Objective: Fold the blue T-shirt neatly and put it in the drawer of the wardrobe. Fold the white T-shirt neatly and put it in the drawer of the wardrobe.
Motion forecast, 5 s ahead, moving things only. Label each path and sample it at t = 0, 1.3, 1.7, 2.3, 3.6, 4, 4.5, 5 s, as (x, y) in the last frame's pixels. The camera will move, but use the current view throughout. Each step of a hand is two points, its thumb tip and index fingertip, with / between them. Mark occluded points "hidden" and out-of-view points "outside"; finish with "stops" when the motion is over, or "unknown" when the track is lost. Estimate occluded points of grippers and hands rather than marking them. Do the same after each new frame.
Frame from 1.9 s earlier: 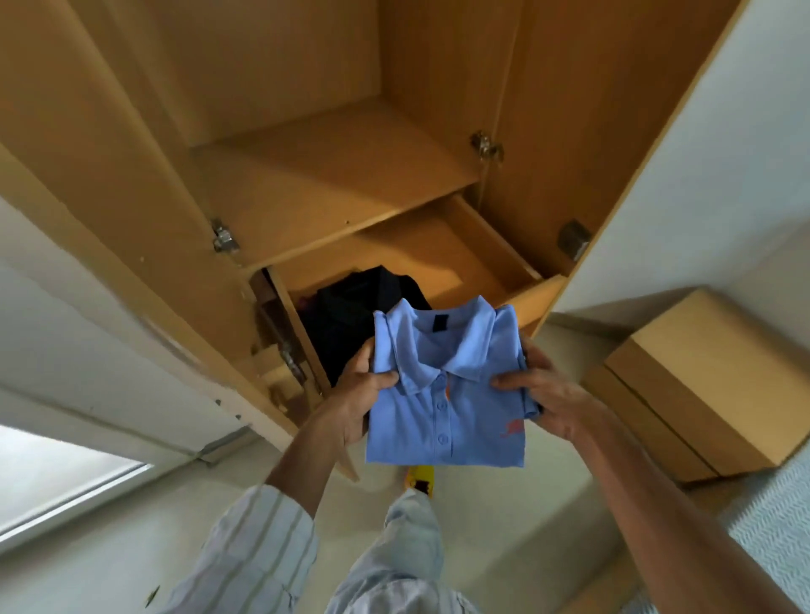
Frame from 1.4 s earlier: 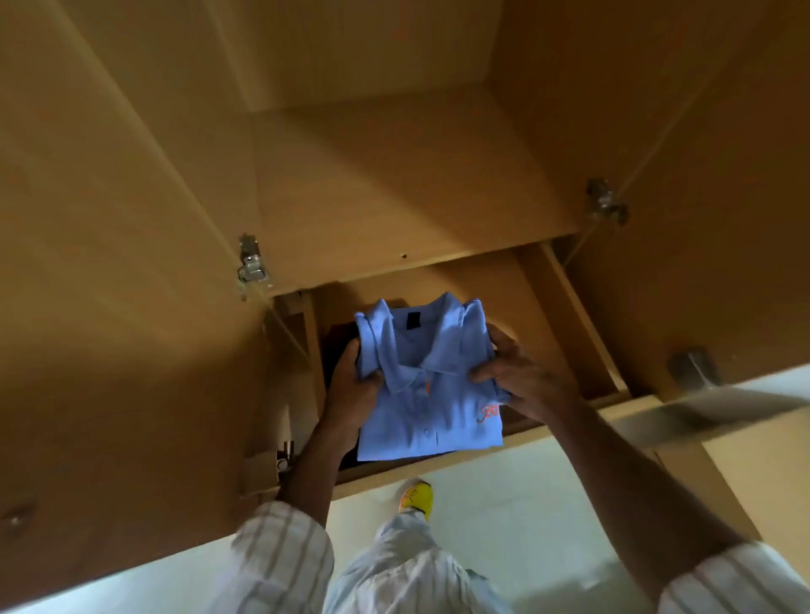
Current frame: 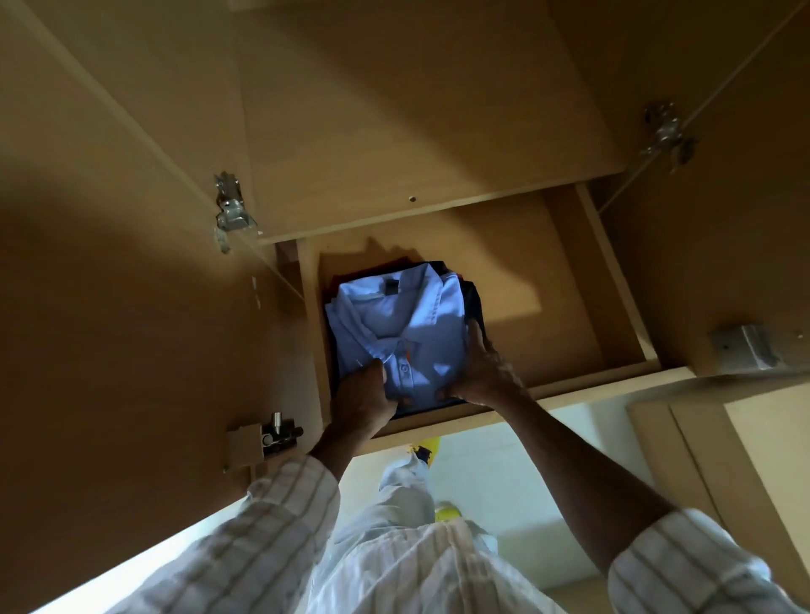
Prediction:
left hand: (405, 398)/(385, 378) outside outside outside outside outside outside outside
right hand: (434, 399)/(466, 318) outside outside outside outside outside outside outside

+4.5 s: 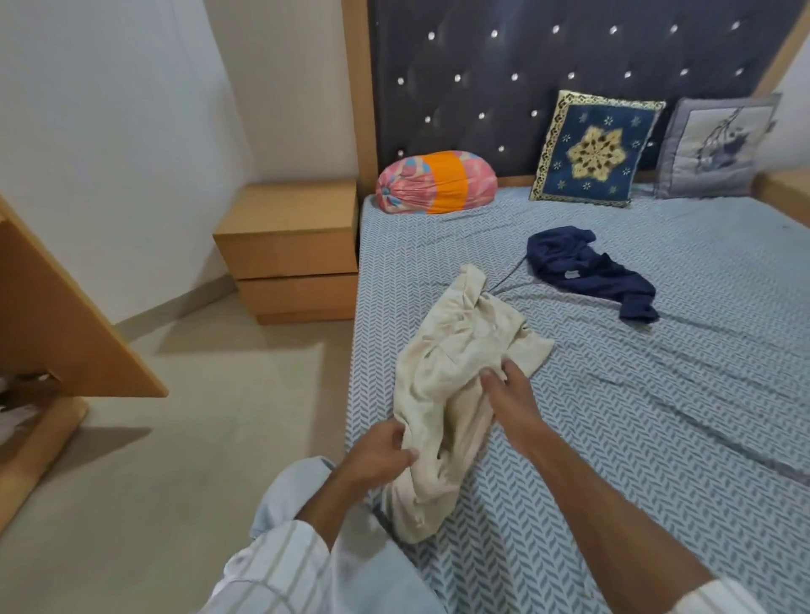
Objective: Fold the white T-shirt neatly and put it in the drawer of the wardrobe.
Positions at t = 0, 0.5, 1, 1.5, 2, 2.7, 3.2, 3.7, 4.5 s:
off-white camouflage T-shirt: (453, 386) (498, 399) (535, 266) (559, 286) (559, 319) (519, 395) (525, 130) (509, 346) (512, 442)
left hand: (413, 450)/(413, 430) (491, 287)/(493, 287) (439, 49)/(439, 67) outside/(470, 31) (505, 31)/(480, 58) (407, 282)/(410, 296) (408, 18)/outside (390, 375)/(414, 379) (460, 592)/(478, 570)
right hand: (481, 371)/(479, 357) (529, 328)/(533, 279) (633, 192)/(631, 225) outside outside (677, 303)/(673, 314) (776, 20)/outside (690, 392)/(644, 372) outside/(603, 590)

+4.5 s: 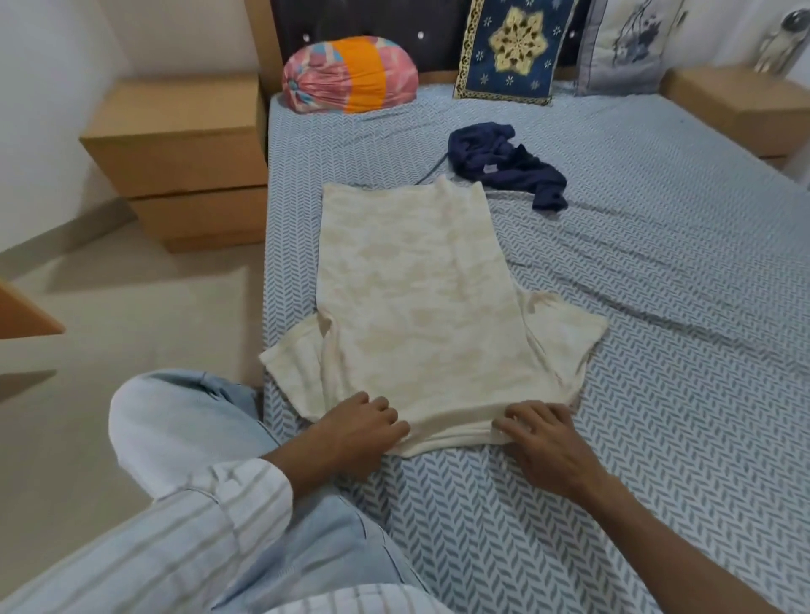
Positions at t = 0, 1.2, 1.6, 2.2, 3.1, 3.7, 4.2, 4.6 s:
off-white camouflage T-shirt: (424, 317) (408, 322) (396, 319) (400, 312) (430, 308) (431, 313) (436, 308) (437, 290)
left hand: (375, 444)/(393, 425) (280, 357)/(269, 358) (234, 371)/(240, 377) (238, 386)/(245, 381) (385, 406)/(396, 363) (370, 430)/(387, 377) (360, 316)/(358, 313) (349, 219)/(338, 228)
right hand: (510, 446)/(500, 424) (312, 439)/(317, 429) (301, 453)/(307, 448) (281, 440)/(292, 427) (412, 318)/(411, 340) (430, 323)/(433, 316) (378, 299)/(391, 301) (385, 299)/(394, 308)

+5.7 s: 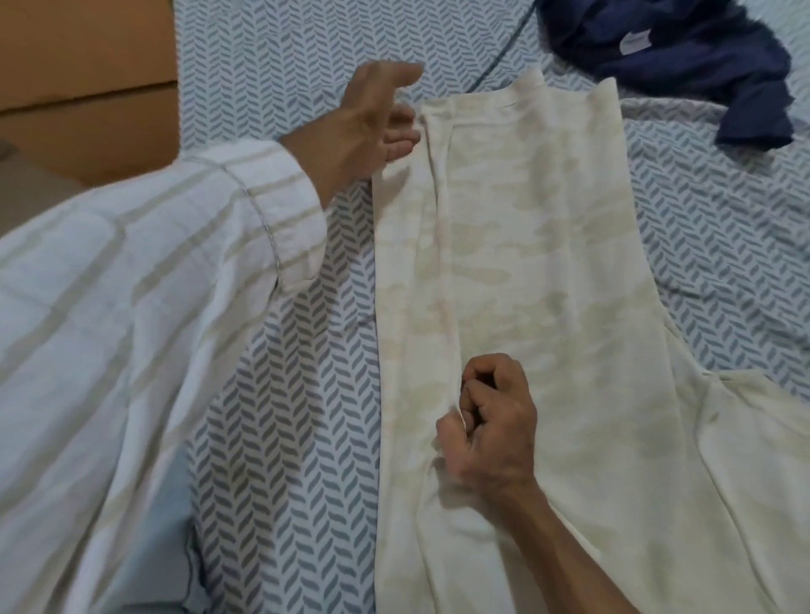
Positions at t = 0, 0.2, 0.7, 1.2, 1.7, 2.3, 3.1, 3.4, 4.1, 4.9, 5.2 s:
off-white camouflage T-shirt: (538, 348) (543, 384) (551, 483) (560, 523) (559, 500) (538, 458) (524, 405) (527, 384) (516, 377) (533, 405) (550, 446)
left hand: (421, 75)/(410, 95) (376, 192)/(360, 174) outside outside outside (464, 473)/(483, 460) (508, 427)/(477, 446) (512, 420)/(481, 445) (514, 413)/(485, 444) (511, 422)/(483, 447) (522, 501)/(504, 453)
right hand: (455, 414)/(476, 425) (456, 413)/(472, 422) (446, 527)/(495, 483) (550, 520)/(559, 540) (555, 514)/(583, 512) (503, 446)/(507, 443) (424, 189)/(434, 193) (446, 132)/(447, 125) (368, 123)/(384, 111) (484, 224)/(480, 202) (612, 512)/(619, 483)

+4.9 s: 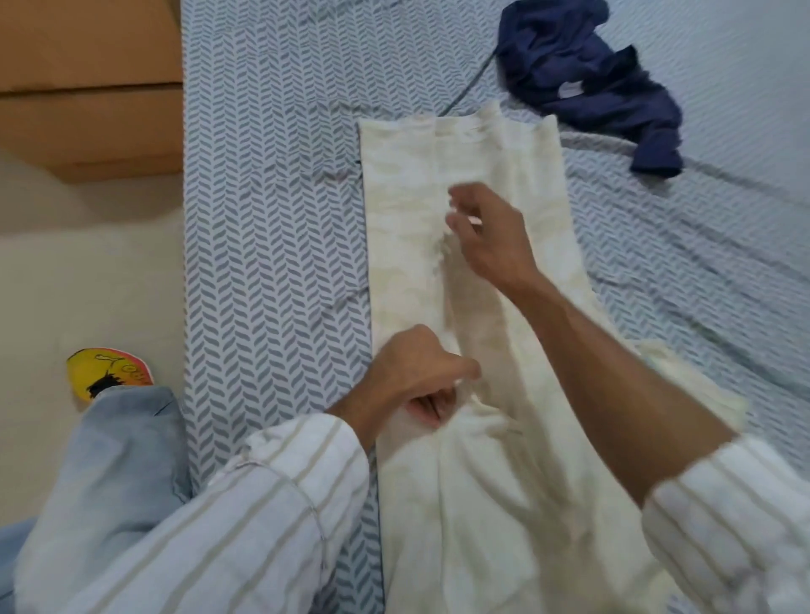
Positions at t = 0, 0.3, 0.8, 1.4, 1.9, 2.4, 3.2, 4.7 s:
off-white camouflage T-shirt: (491, 361) (504, 391) (501, 401) (482, 401) (470, 372) (468, 346) stops
left hand: (474, 375)/(450, 398) (482, 434)/(468, 402) (485, 467)/(459, 447) (477, 351)/(470, 389) (477, 387)/(482, 372) (487, 364)/(476, 371) (487, 371)/(476, 379) (485, 378)/(461, 388)
right hand: (454, 217)/(450, 200) (551, 445)/(557, 425) (711, 413)/(721, 414) (454, 519)/(451, 495) (533, 341)/(525, 351) (520, 160)/(535, 160) (475, 150)/(493, 139) (454, 191)/(462, 194)

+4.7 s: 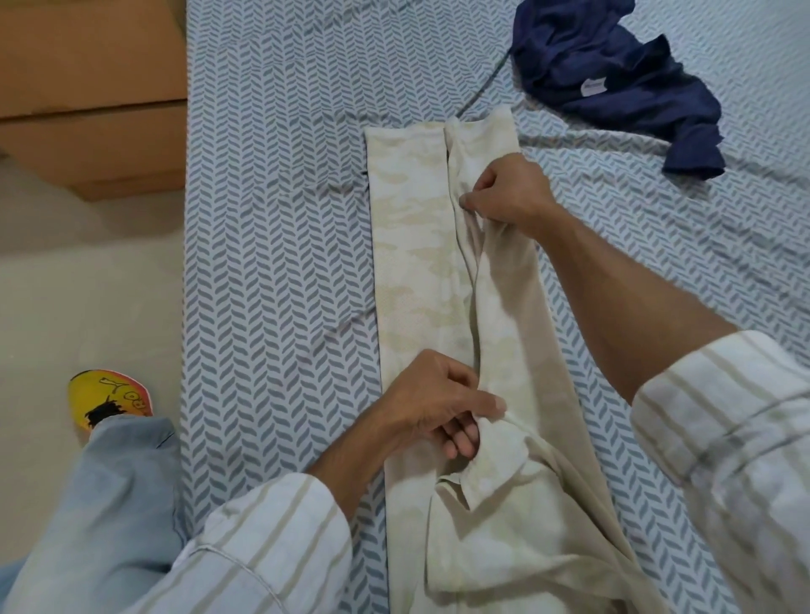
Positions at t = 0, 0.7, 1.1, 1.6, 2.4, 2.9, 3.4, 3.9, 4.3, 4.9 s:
off-white camouflage T-shirt: (478, 373) (478, 375) (477, 373) (476, 370) (485, 416) (497, 464) (503, 461) (505, 471) (494, 453) (495, 466)
left hand: (504, 410)/(477, 420) (505, 416)/(478, 419) (502, 417)/(476, 422) (497, 416)/(474, 421) (517, 424)/(466, 456) (472, 513)/(449, 482) (473, 582)/(429, 507) outside/(434, 559) outside (449, 587)/outside
right hand: (467, 201)/(476, 204) (469, 169)/(482, 186) (452, 146)/(461, 148) (427, 113)/(439, 130) (540, 532)/(548, 465) outside/(605, 607) outside outside (465, 474)/(458, 431) (498, 595)/(502, 465)

